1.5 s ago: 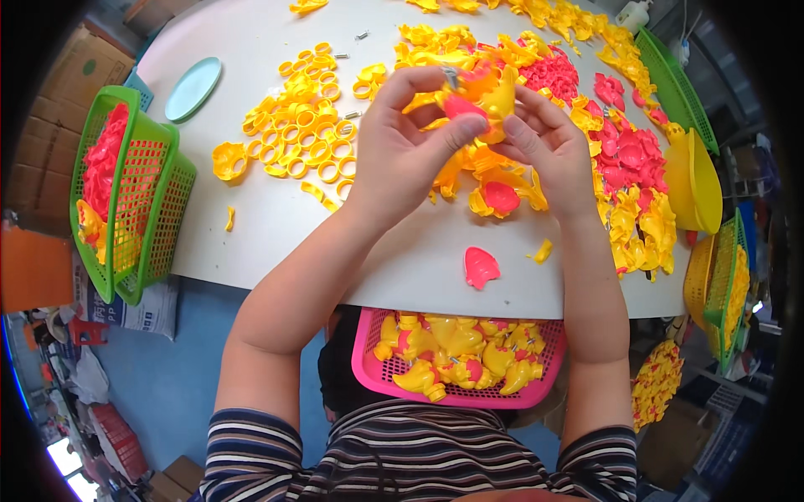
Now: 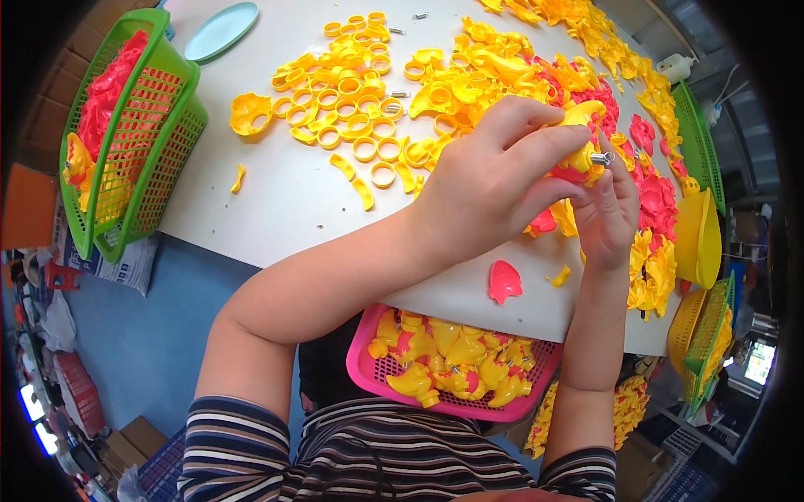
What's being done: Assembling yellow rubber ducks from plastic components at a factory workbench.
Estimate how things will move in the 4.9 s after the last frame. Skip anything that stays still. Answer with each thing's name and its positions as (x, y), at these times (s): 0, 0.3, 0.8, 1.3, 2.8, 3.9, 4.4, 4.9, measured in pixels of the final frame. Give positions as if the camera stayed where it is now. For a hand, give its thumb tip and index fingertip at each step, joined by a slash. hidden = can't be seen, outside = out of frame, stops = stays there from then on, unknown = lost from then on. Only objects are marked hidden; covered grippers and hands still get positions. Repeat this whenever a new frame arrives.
yellow duck body with red wings and metal spring: (575, 144) (575, 146) (573, 148) (574, 147) (526, 153) (521, 128) (524, 155) (520, 136)
left hand: (565, 187)/(583, 136) (562, 188)/(582, 141) (562, 190)/(581, 146) (561, 191)/(583, 153) (537, 186)/(561, 116) (526, 161)/(539, 106) (531, 182)/(563, 139) (552, 170)/(529, 63)
right hand: (606, 174)/(590, 124) (605, 175)/(588, 124) (606, 174)/(577, 125) (606, 173)/(581, 124) (562, 154)/(562, 129) (552, 161)/(558, 139) (561, 163)/(565, 138) (612, 136)/(576, 123)

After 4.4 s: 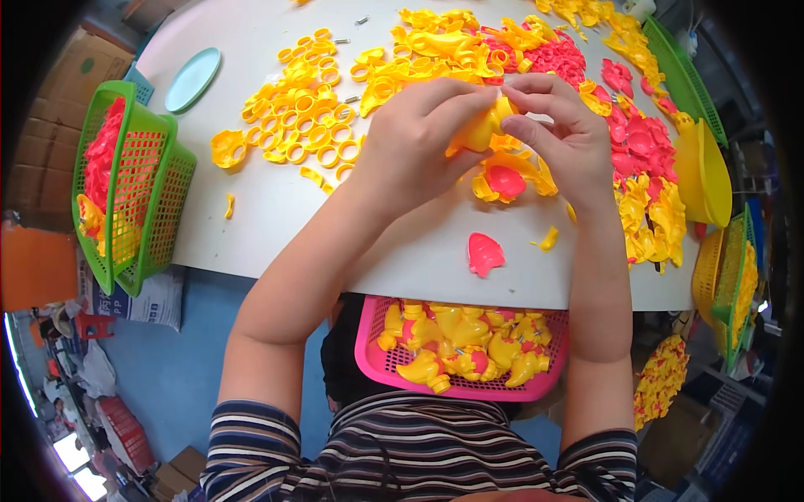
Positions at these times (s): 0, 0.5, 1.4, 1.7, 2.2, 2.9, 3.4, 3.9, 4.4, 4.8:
yellow duck body with red wings and metal spring: (479, 124) (466, 106) (453, 95) (431, 75) (456, 348) (454, 391) (454, 391) hidden hidden hidden
pink basket of assembled ducks: (461, 343) (461, 343) (461, 343) (461, 343) (461, 343) (461, 343) (461, 343) (470, 327) (457, 346) (452, 340)
red plastic duck wing: (485, 254) (485, 254) (485, 254) (485, 254) (483, 200) (487, 189) stops
left hand: (485, 149)/(498, 96) (494, 129)/(445, 35) (440, 67)/(469, 75) (423, 56)/(445, 43) (463, 374)/(505, 332) outside outside (427, 390)/(435, 380) (410, 418)/(410, 400) (392, 342)/(391, 323)
right hand: (507, 121)/(505, 95) (555, 78)/(520, 78) (517, 120)/(515, 128) (490, 237)/(484, 207) (488, 187)/(481, 174) (481, 137)/(482, 129) (460, 419)/(449, 399) (496, 350)/(511, 329) (565, 337)/(584, 318) (556, 327)/(569, 310)

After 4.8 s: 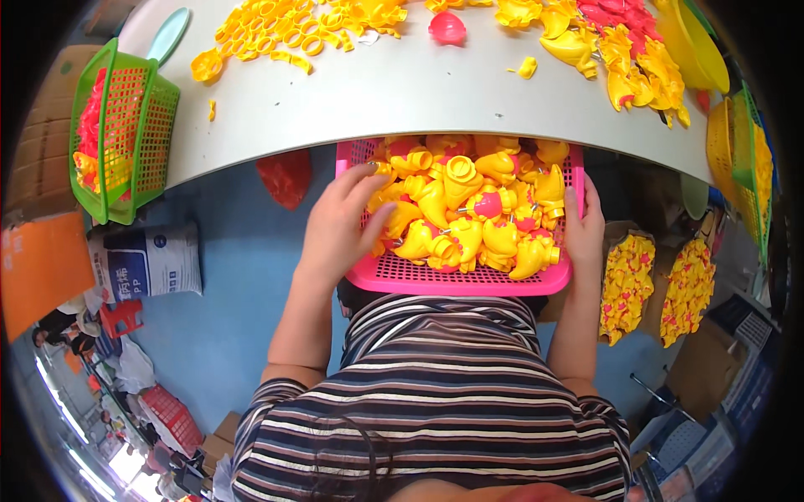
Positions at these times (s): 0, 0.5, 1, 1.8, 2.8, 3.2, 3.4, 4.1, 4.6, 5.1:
left hand: (385, 203)/(380, 181) (419, 193)/(413, 153) (515, 15)/(512, 14) (518, 75)/(521, 61) outside outside outside outside outside outside
right hand: (569, 189)/(580, 174) (589, 158)/(587, 149) outside outside outside outside outside outside outside outside

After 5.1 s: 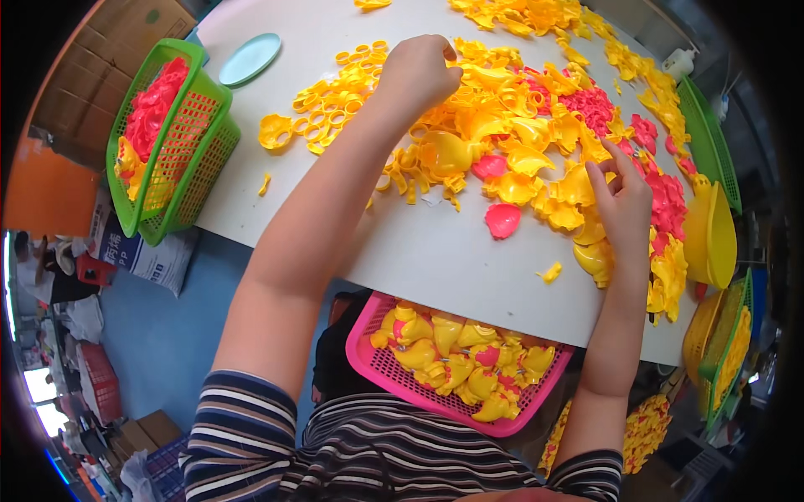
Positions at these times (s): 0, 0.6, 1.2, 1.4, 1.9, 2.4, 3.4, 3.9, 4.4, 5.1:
yellow duck shell half: hidden hidden (539, 107) (557, 146) (565, 151) (563, 152) (552, 156) (561, 145) (499, 86) (537, 123)
left hand: (462, 72)/(452, 57) (484, 91)/(483, 63) (516, 85)/(513, 88) (538, 128)/(536, 128) (546, 142)/(538, 136) (552, 135)/(542, 138) (543, 127)/(541, 138) (552, 150)/(546, 116) (500, 86)/(491, 71) (522, 125)/(527, 107)
right hand: (592, 167)/(602, 141) (586, 166)/(592, 152) (591, 159)/(593, 139) (594, 158)/(583, 136) (595, 166)/(586, 146) (589, 161)/(580, 149) (570, 173)/(562, 180) (580, 167)/(577, 166) (551, 183)/(552, 167) (556, 178)/(567, 177)

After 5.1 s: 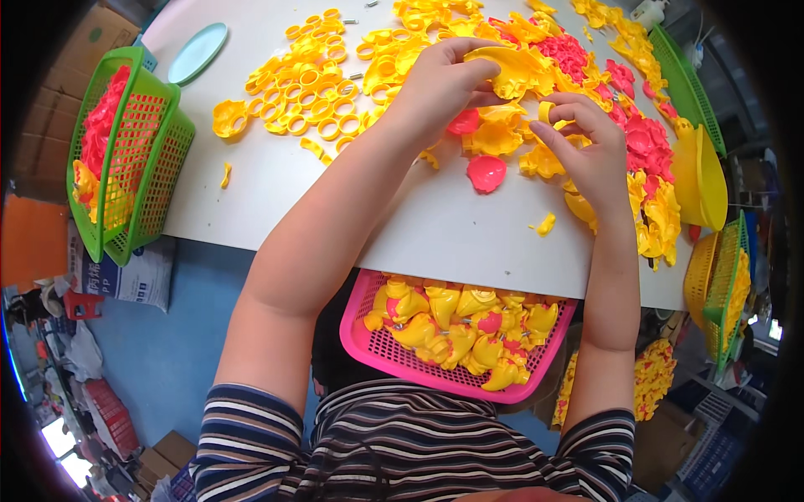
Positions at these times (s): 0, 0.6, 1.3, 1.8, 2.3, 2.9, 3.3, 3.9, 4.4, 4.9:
yellow duck shell half: (513, 69) (504, 72) (505, 75) (506, 74) (513, 72) (474, 40) (471, 37) (483, 62) (496, 76) (517, 90)
left hand: (497, 71)/(500, 54) (501, 77)/(495, 55) (503, 78)/(497, 59) (496, 70)/(495, 61) (497, 62)/(502, 62) (466, 44)/(464, 32) (462, 41)/(458, 30) (478, 59)/(474, 48) (491, 69)/(485, 54) (511, 101)/(503, 90)
right hand: (540, 125)/(552, 123) (541, 134)/(556, 130) (529, 151)/(539, 139) (578, 61)/(579, 53) (575, 65)/(577, 59) (572, 70)/(572, 63) (636, 111)/(638, 111) (606, 160)/(612, 162) (615, 149)/(618, 150) (576, 112)/(573, 96)

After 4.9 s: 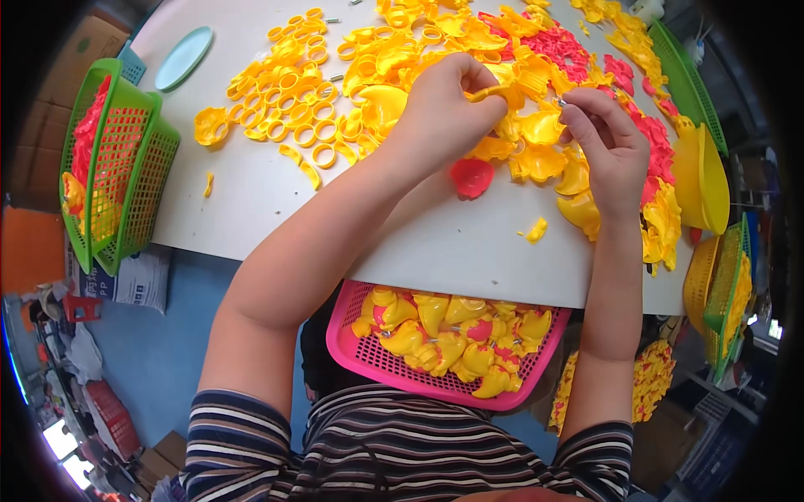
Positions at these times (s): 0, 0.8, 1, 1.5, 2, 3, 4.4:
yellow duck shell half: (505, 88) (505, 87) (495, 87) (482, 92) (487, 91) (503, 100) (518, 108)
small metal spring: (563, 103) (556, 107) (554, 108) (549, 109) (539, 109) (551, 118) (550, 120)
left hand: (499, 100)/(491, 88) (505, 99)/(491, 76) (497, 94)/(482, 66) (489, 83)/(484, 73) (488, 93)/(486, 83) (530, 105)/(520, 75) (500, 90)/(505, 57)
right hand: (569, 111)/(566, 93) (569, 105)/(558, 96) (567, 106)/(557, 97) (561, 109)/(552, 101) (550, 112)/(547, 105) (563, 118)/(553, 107) (616, 126)/(628, 125)

